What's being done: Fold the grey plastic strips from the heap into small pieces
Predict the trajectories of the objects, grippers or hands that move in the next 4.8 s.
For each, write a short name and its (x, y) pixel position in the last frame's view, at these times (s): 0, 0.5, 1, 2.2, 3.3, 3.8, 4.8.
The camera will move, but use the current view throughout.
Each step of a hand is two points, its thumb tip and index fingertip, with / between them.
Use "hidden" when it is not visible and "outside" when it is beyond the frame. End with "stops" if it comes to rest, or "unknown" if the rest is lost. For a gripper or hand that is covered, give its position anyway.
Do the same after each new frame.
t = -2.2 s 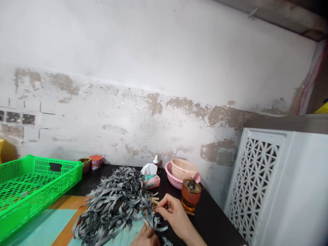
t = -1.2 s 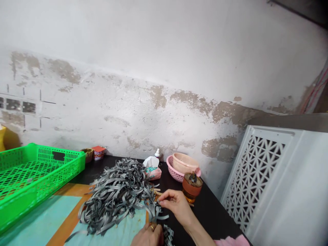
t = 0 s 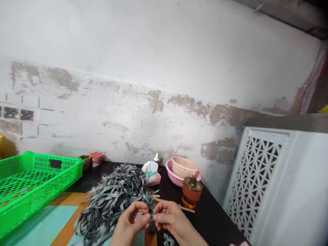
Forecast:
grey plastic strip: (152, 217) (151, 218) (152, 218) (150, 221) (151, 225) (152, 227) (150, 234)
left hand: (151, 215)/(147, 211) (150, 215)/(149, 210) (153, 217)/(151, 212) (155, 220)/(152, 223) (153, 225)/(150, 221) (155, 226)/(153, 223) (154, 226)/(149, 218)
right hand: (154, 219)/(154, 215) (154, 223)/(154, 217) (155, 223)/(155, 218) (149, 228)/(155, 219) (152, 229)/(155, 226) (153, 229)/(156, 225) (150, 234)/(150, 237)

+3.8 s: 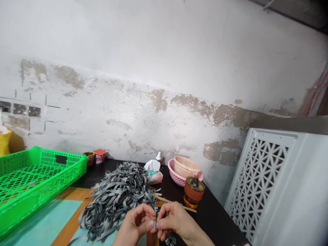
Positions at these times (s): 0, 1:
grey plastic strip: (155, 224) (153, 230)
right hand: (155, 226)/(158, 222) (152, 231)/(152, 233)

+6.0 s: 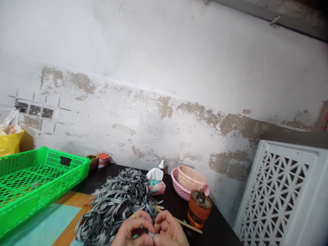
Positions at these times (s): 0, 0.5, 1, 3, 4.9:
left hand: (155, 240)/(154, 238) (157, 237)/(156, 238) (157, 238)/(156, 240) (154, 231)/(149, 238) unknown

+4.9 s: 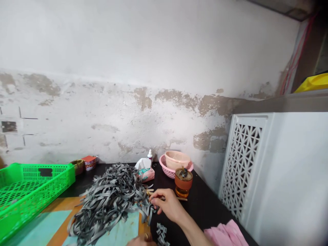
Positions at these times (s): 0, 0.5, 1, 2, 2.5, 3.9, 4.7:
grey plastic strip: (151, 207) (148, 201) (141, 214) (141, 220) (141, 220) (144, 225) (143, 224)
right hand: (150, 200)/(149, 202) (147, 201)/(147, 200) (142, 215)/(144, 212) (143, 224)/(145, 217) (141, 227)/(145, 213) (144, 230)/(148, 224) (142, 228)/(146, 225)

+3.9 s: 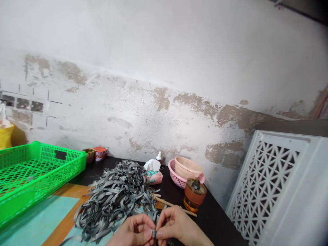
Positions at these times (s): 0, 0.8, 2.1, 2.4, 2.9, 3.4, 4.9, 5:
grey plastic strip: (154, 233) (153, 232) (153, 219) (152, 223) (150, 222) stops
right hand: (155, 239)/(157, 233) (152, 237)/(156, 233) (152, 226)/(149, 214) (151, 229)/(153, 224) (151, 231)/(154, 219) (148, 225)/(154, 215) (151, 223)/(157, 211) (151, 223)/(156, 211)

